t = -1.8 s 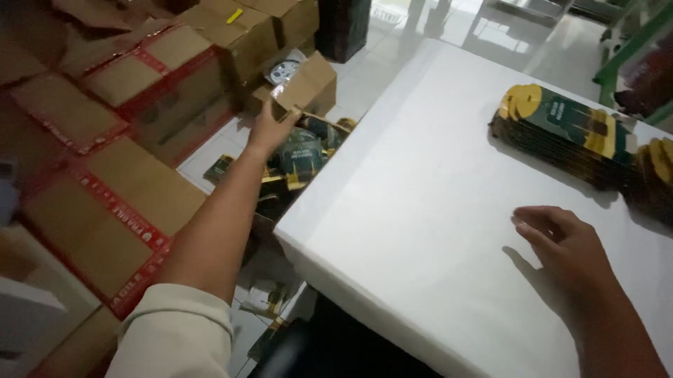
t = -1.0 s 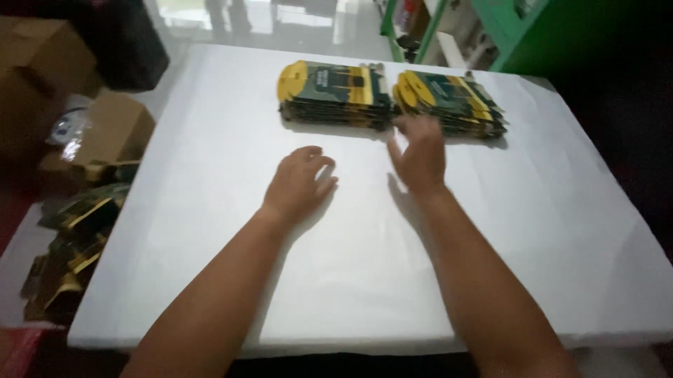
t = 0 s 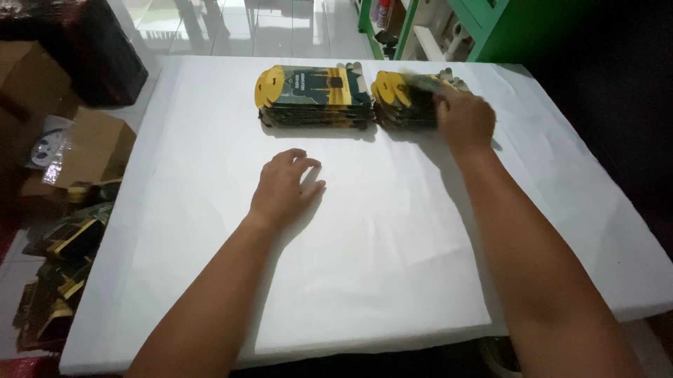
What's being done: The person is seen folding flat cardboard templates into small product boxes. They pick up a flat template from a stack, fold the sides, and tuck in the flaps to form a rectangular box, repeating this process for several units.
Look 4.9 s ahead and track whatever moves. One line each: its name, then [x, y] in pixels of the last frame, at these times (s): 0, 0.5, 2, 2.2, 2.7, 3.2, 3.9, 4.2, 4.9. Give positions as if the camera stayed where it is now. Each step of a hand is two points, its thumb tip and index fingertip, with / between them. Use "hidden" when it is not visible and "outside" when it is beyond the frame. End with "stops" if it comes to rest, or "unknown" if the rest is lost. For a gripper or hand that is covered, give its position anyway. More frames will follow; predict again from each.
green and yellow carton template: [433, 87] [378, 65] [318, 145] [324, 153] [325, 156] [326, 157] [324, 156] [328, 149] [328, 145]
left hand: [319, 183]/[317, 168] [302, 147]/[301, 135] [337, 177]/[293, 118] [347, 190]/[305, 119] [330, 181]/[286, 133] [304, 168]/[315, 156] [288, 146]/[302, 132] [322, 166]/[332, 151] [323, 176]/[311, 142]
right hand: [444, 104]/[447, 101] [405, 98]/[401, 89] [340, 161]/[367, 113] [339, 166]/[351, 124] [343, 166]/[341, 135] [338, 166]/[331, 155] [348, 177]/[350, 144] [332, 187]/[355, 150] [335, 168]/[334, 157]

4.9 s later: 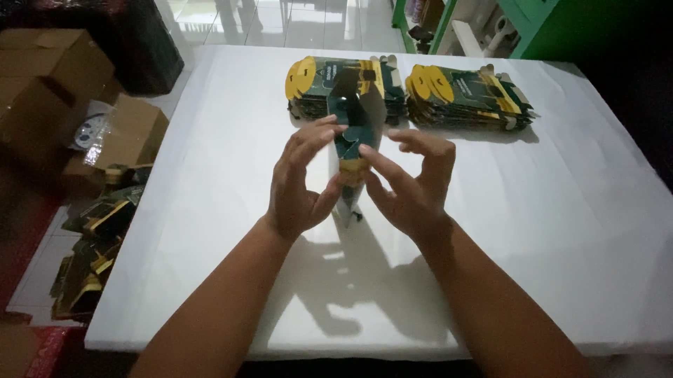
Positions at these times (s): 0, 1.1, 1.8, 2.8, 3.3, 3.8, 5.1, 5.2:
green and yellow carton template: [354, 142] [359, 138] [364, 133] [361, 137] [359, 138] [355, 139] [364, 154] [364, 154]
left hand: [347, 173]/[336, 137] [345, 175]/[321, 119] [357, 162]/[340, 123] [358, 170]/[361, 155] [356, 175]/[351, 166] [354, 174]/[347, 165] [360, 177]/[345, 150] [360, 177]/[343, 156]
right hand: [360, 166]/[360, 154] [343, 194]/[370, 157] [395, 144]/[391, 128] [362, 176]/[362, 148] [361, 165]/[366, 162] [352, 170]/[351, 161] [370, 153]/[371, 153] [373, 150]/[373, 153]

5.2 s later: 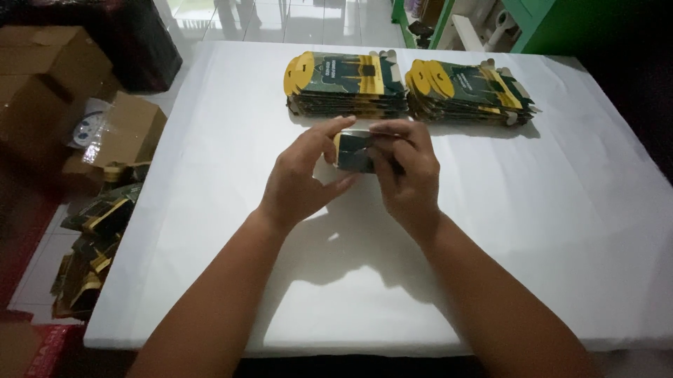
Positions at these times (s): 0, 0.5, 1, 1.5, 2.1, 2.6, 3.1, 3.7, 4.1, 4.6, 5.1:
green and yellow carton template: [363, 150] [369, 149] [369, 147] [354, 141] [349, 150] [345, 150] [346, 148] [334, 134] [344, 127] [347, 123] [343, 126]
left hand: [359, 173]/[341, 153] [357, 169]/[340, 158] [354, 168]/[338, 160] [334, 153]/[324, 127] [350, 164]/[357, 152] [351, 173]/[349, 154] [359, 172]/[348, 153] [357, 157]/[336, 148] [346, 156]/[339, 117] [329, 139]/[321, 118] [336, 150]/[317, 108]
right hand: [372, 146]/[371, 149] [370, 147]/[375, 157] [365, 152]/[373, 161] [401, 150]/[374, 133] [362, 153]/[366, 139] [359, 156]/[352, 142] [359, 158]/[358, 138] [352, 164]/[351, 139] [368, 147]/[369, 127] [376, 143]/[382, 118] [342, 182]/[359, 137]

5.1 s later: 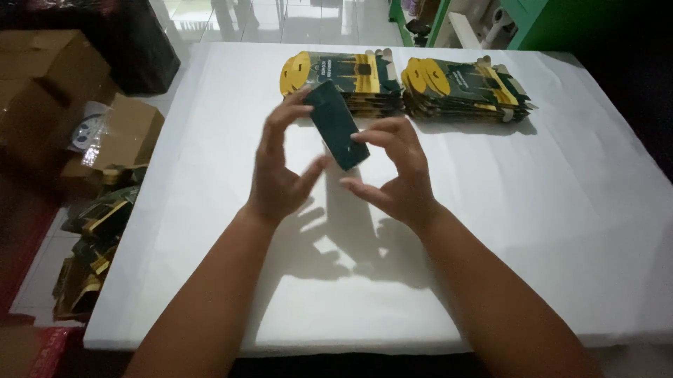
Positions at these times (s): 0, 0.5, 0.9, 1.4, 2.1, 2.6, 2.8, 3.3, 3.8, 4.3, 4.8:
green and yellow carton template: [338, 126] [358, 147] [362, 152] [361, 150] [361, 149] [348, 144] [352, 154] [348, 157] [357, 155] [332, 100] [355, 140]
left hand: [331, 150]/[311, 108] [362, 195]/[355, 155] [360, 197]/[358, 159] [362, 193]/[351, 160] [364, 195]/[350, 158] [342, 175]/[300, 93] [347, 175]/[336, 134] [356, 182]/[336, 141] [361, 189]/[349, 135] [304, 128]/[263, 98] [341, 151]/[298, 97]
right hand: [338, 182]/[354, 137] [387, 163]/[371, 128] [367, 163]/[376, 128] [370, 157]/[374, 131] [365, 155]/[375, 126] [359, 166]/[384, 107] [356, 174]/[373, 119] [353, 180]/[361, 141] [357, 179]/[373, 138] [358, 149]/[391, 110] [364, 137]/[387, 115]

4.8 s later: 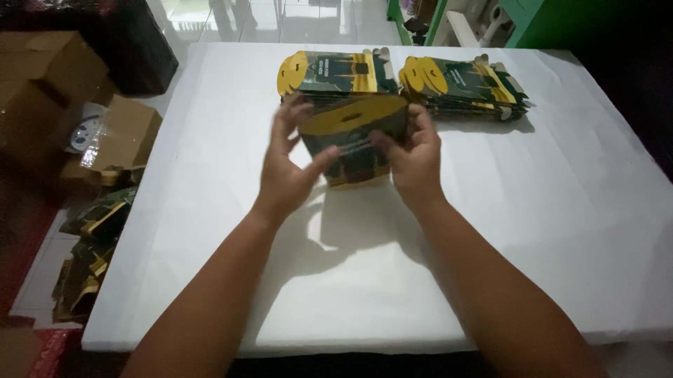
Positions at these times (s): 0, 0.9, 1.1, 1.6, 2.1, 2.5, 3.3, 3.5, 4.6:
green and yellow carton template: [354, 140] [350, 153] [352, 159] [341, 152] [346, 153] [347, 149] [346, 148] [347, 147] [347, 154]
left hand: [341, 150]/[297, 96] [364, 186]/[327, 107] [357, 195]/[338, 117] [362, 180]/[303, 103] [333, 156]/[337, 116] [325, 148]/[333, 118] [326, 144]/[317, 124] stops
right hand: [364, 136]/[386, 115] [405, 130]/[403, 120] [389, 140]/[383, 137] [368, 152]/[377, 133] [366, 148]/[363, 131] [365, 147]/[369, 126] [377, 142]/[384, 116] [376, 143]/[385, 116] [378, 144]/[378, 125]

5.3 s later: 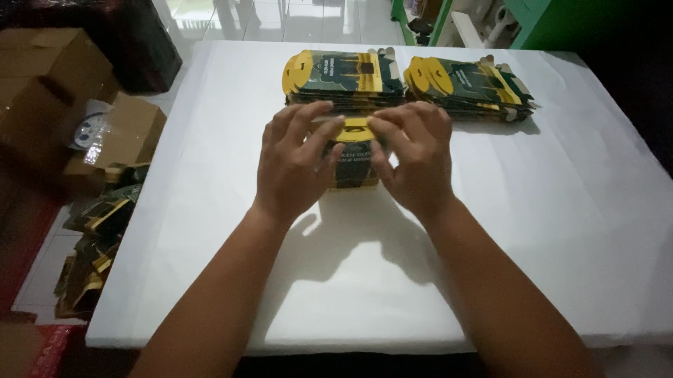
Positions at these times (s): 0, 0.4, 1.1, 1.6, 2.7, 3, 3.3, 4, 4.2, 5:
green and yellow carton template: [352, 153] [357, 153] [349, 148] [49, 186] hidden hidden hidden hidden hidden hidden
green and yellow carton template: [466, 80] [466, 80] [466, 80] [466, 80] [466, 80] [466, 80] [472, 77] [492, 43] [381, 27] [338, 108]
left hand: [336, 143]/[339, 120] [343, 140]/[349, 125] [325, 194]/[320, 156] [20, 211]/[16, 217] [351, 172]/[344, 158] [345, 172]/[338, 161] [345, 171]/[338, 161] [322, 136]/[322, 127] [293, 118]/[308, 102] [340, 152]/[327, 120]
right hand: [374, 142]/[372, 123] [366, 141]/[372, 117] [337, 190]/[335, 161] [345, 213]/[342, 182] [433, 107]/[444, 88] [475, 109]/[476, 92] [474, 119]/[475, 116] [507, 74]/[508, 42] [433, 96]/[415, 68] [372, 142]/[364, 130]

